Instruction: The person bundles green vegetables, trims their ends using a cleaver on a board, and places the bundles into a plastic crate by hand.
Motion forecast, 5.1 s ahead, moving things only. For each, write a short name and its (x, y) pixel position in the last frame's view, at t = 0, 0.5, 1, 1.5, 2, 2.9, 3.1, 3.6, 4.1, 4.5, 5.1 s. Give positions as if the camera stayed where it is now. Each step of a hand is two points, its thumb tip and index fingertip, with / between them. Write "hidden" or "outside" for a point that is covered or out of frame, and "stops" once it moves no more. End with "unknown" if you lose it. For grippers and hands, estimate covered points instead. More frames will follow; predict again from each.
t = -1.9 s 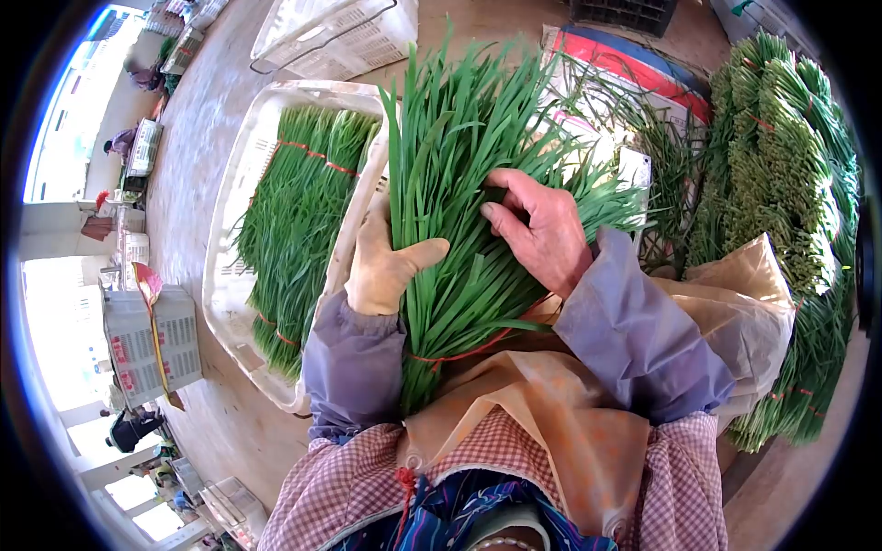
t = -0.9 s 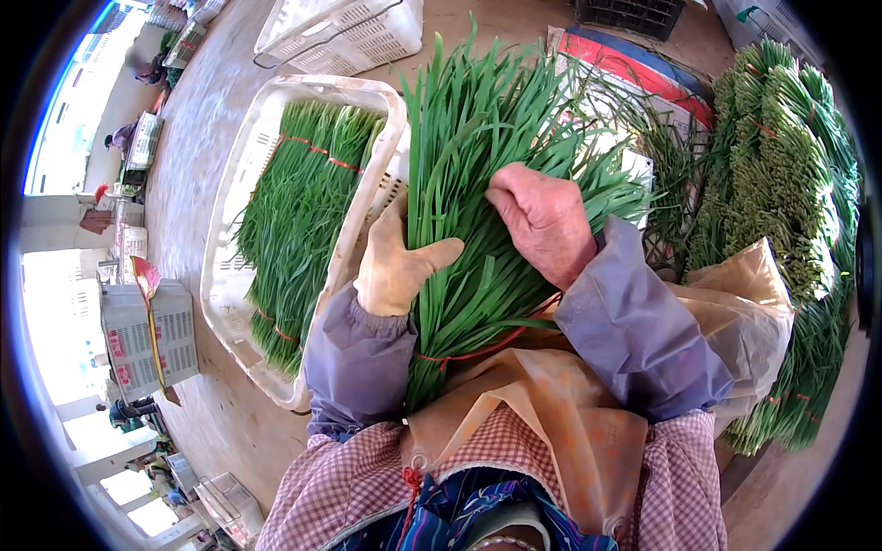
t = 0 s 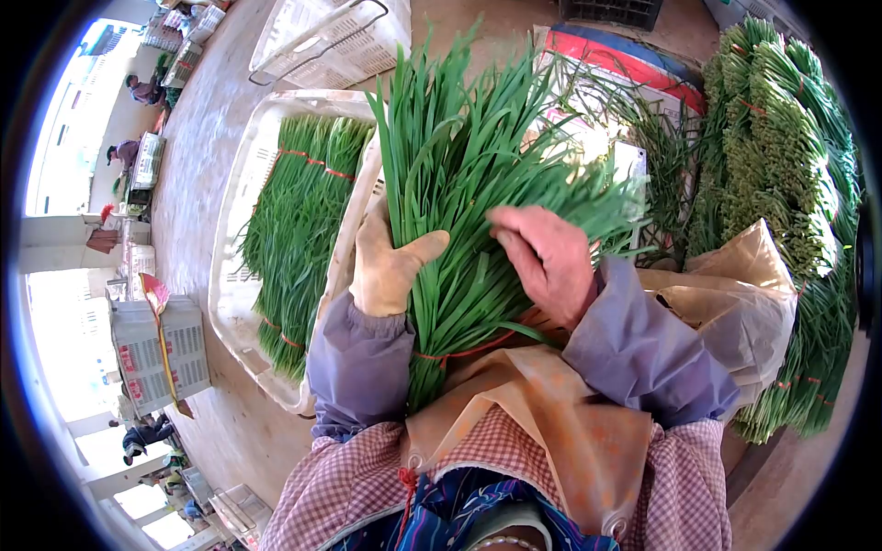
bundle of green chives tied with red band: (466, 231) (457, 232) (469, 233) (463, 238) (549, 216) (534, 247) (517, 254) (482, 201) (477, 147) (524, 162) (514, 187)
left hand: (443, 234)/(425, 188) (445, 236)/(427, 192) (446, 235)/(428, 185) (436, 236)/(423, 198) (519, 281)/(553, 199) (461, 302)/(470, 216) (465, 300)/(487, 212) (432, 300)/(413, 268) (450, 187)/(498, 107) (494, 207)/(543, 97) (474, 231)/(545, 131)
right hand: (502, 237)/(497, 215) (474, 220)/(478, 213) (584, 144)/(585, 138) (504, 320)/(498, 276) (511, 258)/(504, 194) (764, 173)/(764, 157) (624, 264)/(656, 171) (530, 266)/(527, 197) (517, 274)/(541, 176) (581, 142)/(585, 89) (693, 73)/(699, 46)

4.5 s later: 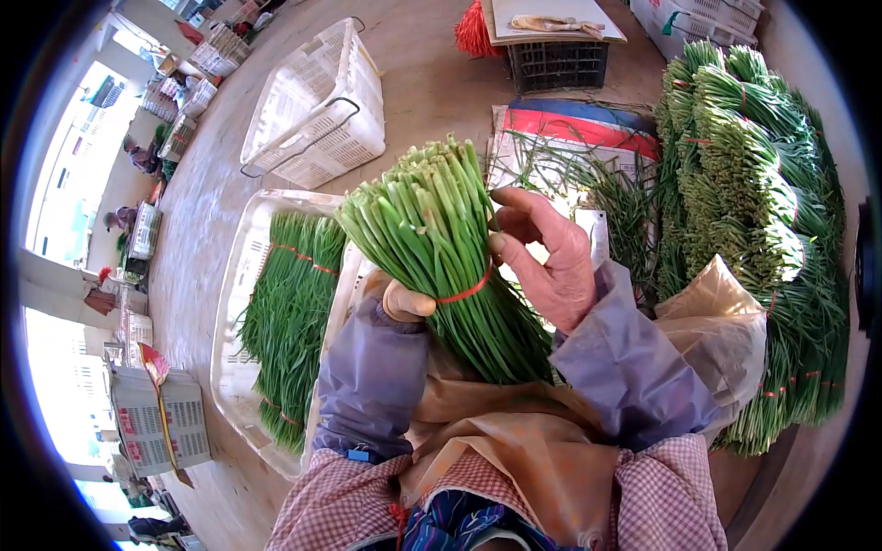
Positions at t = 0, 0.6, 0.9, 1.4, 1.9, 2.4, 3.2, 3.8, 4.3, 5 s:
bundle of green chives tied with red band: (455, 269) (452, 288) (462, 281) (478, 276) (488, 280) (496, 276) (507, 268) (514, 252) (528, 246) (447, 253)
left hand: (430, 309)/(471, 208) (419, 327)/(479, 234) (429, 323)/(474, 233) (464, 316)/(498, 242) (486, 321)/(504, 244) (505, 312)/(509, 244) (520, 307)/(516, 251) (516, 295)/(502, 242) (525, 285)/(489, 224) (388, 245)/(433, 206)
right hand: (498, 245)/(498, 200) (604, 149)/(605, 122) (509, 267)/(510, 252) (539, 251)/(533, 219) (565, 224)/(570, 194) (618, 210)/(609, 211) (543, 257)/(554, 250) (827, 164)/(818, 159) (557, 257)/(553, 241) (529, 368)/(519, 324)

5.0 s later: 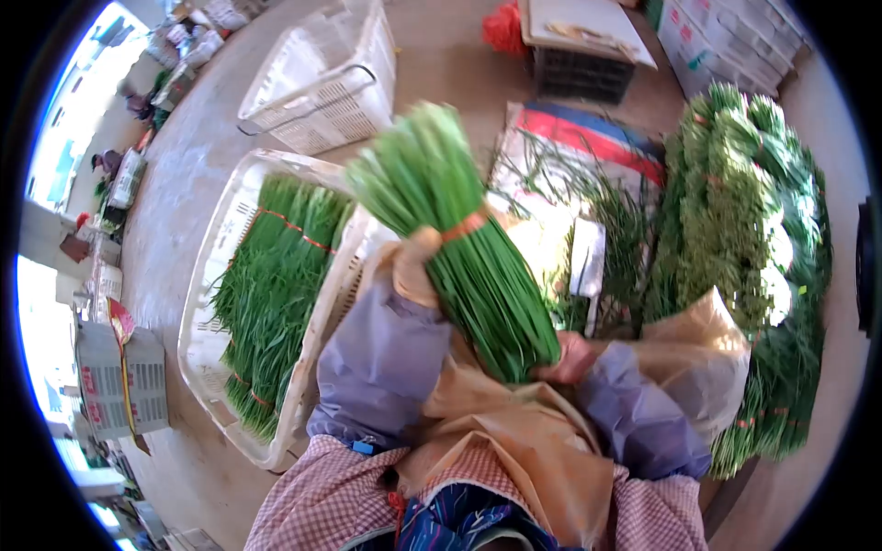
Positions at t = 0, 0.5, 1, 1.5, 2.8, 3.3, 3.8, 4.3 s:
bundle of green chives tied with red band: (466, 248) (467, 259) (493, 248) (502, 268) (200, 245) (210, 334) (222, 333) (252, 316)
left hand: (420, 232)/(466, 197) (391, 229)/(441, 189) (485, 297)/(503, 226) (518, 305)/(508, 232) (230, 351)/(229, 354) (246, 348)/(234, 352) (207, 342)/(210, 348) (223, 343)/(231, 355)
right hand: (525, 374)/(519, 328) (630, 309)/(648, 255) (513, 329)/(549, 266) (548, 339)/(568, 270) (226, 244)/(193, 217) (215, 335)/(204, 330) (239, 340)/(225, 336) (251, 329)/(231, 316)

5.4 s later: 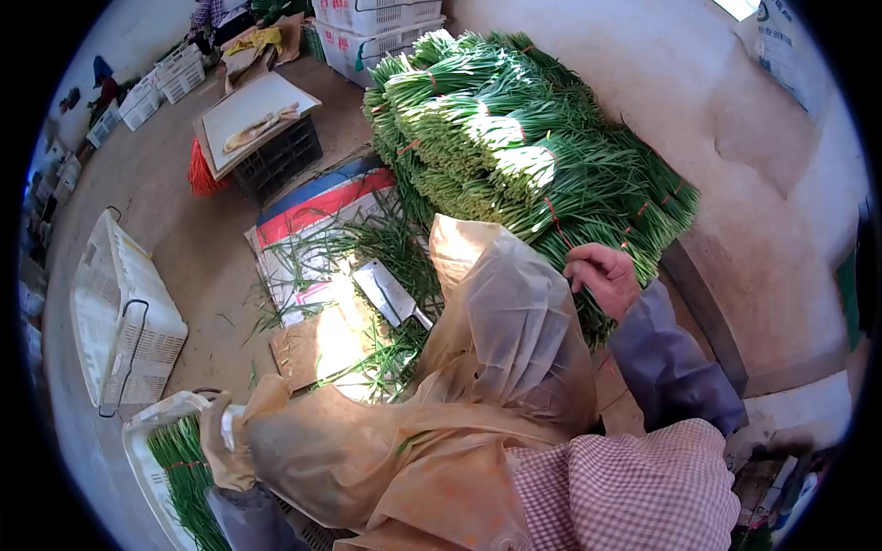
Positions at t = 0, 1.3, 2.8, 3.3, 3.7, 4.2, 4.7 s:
bundle of green chives tied with red band: (586, 269) (572, 86) (271, 458) (277, 452) (274, 449) (267, 442) (269, 437)
left hand: (242, 417)/(227, 398) (461, 241)/(505, 259) (268, 474)/(241, 448) (278, 462)/(251, 446) (286, 461)/(242, 443) (284, 460)/(235, 436) (290, 457)/(249, 439)
right hand: (575, 269)/(567, 261) (573, 126)/(600, 50) (324, 414)/(291, 409) (287, 430)/(284, 415) (287, 430)/(294, 427) (305, 289)/(302, 282) (242, 365)/(245, 363)

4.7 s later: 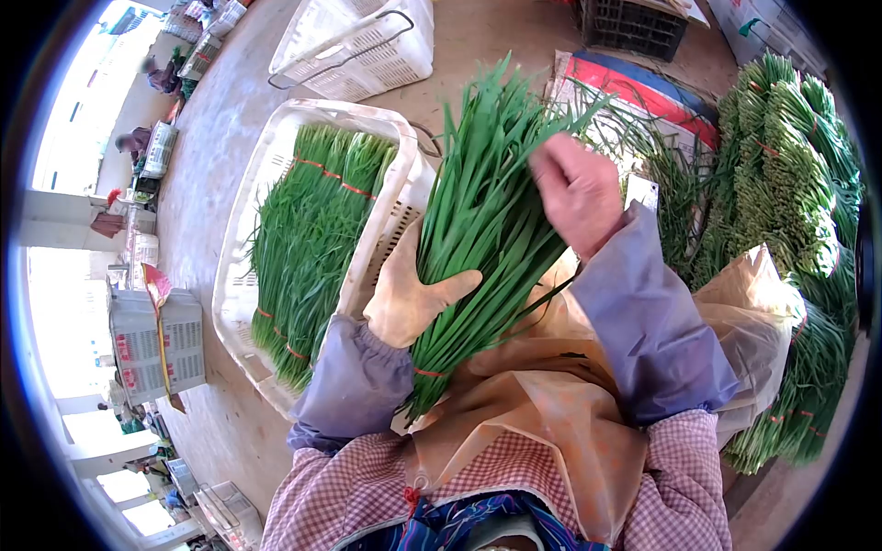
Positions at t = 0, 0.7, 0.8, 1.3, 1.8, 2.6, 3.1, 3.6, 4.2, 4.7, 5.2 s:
bundle of green chives tied with red band: (475, 237) (484, 233) (484, 234) (487, 237) (468, 252) (463, 248) (465, 256) (468, 265) (468, 260) (567, 280) (553, 265)
left hand: (478, 278)/(447, 217) (486, 275)/(457, 214) (486, 274)/(456, 213) (485, 275)/(458, 216) (452, 250)/(440, 204) (445, 261)/(434, 213) (438, 259)/(432, 212) (430, 261)/(431, 227) (440, 274)/(436, 231) (471, 372)/(455, 231) (477, 350)/(468, 249)
right hand: (537, 153)/(542, 155) (513, 175)/(509, 161) (514, 177)/(510, 165) (635, 142)/(632, 130) (500, 306)/(511, 274) (489, 311)/(484, 267) (511, 323)/(509, 289) (519, 345)/(517, 310) (506, 326)/(511, 258) (538, 271)/(533, 224) (773, 212)/(769, 199)

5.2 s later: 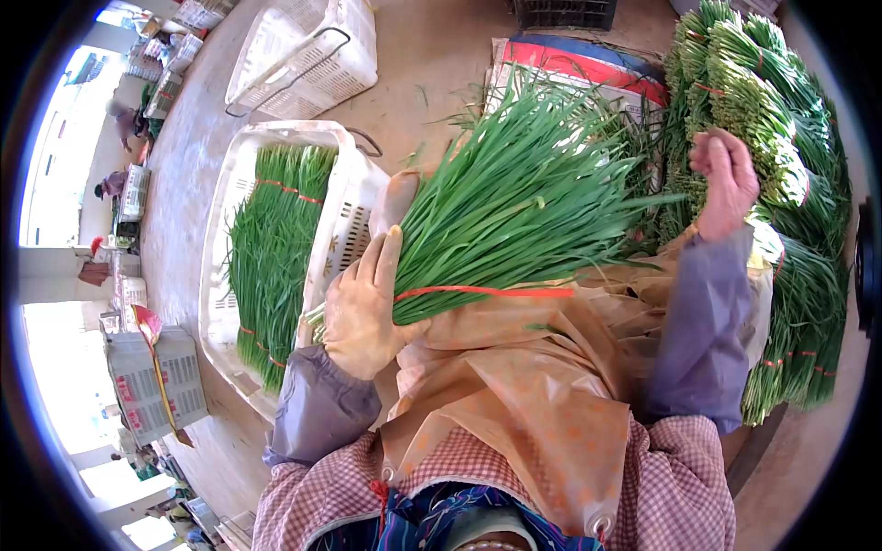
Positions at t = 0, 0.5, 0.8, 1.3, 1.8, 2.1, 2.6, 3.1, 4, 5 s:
bundle of green chives tied with red band: (475, 231) (467, 241) (461, 241) (466, 248) (464, 252) (478, 246) (492, 249) (492, 249) (488, 247) (498, 250)
left hand: (419, 324)/(388, 227) (428, 318)/(395, 234) (432, 316)/(398, 234) (421, 316)/(413, 240) (429, 321)/(413, 235) (426, 314)/(414, 238) (428, 329)/(424, 248) (432, 328)/(428, 249) (431, 329)/(430, 248) (428, 334)/(437, 258)
right hand: (709, 138)/(703, 127) (539, 223)/(545, 217) (544, 246)/(550, 245) (462, 332)/(472, 346) (495, 328)/(506, 311) (443, 335)/(460, 331) (573, 313)/(568, 305) (580, 230)/(577, 229) (568, 211)/(575, 207) (641, 189)/(643, 185)

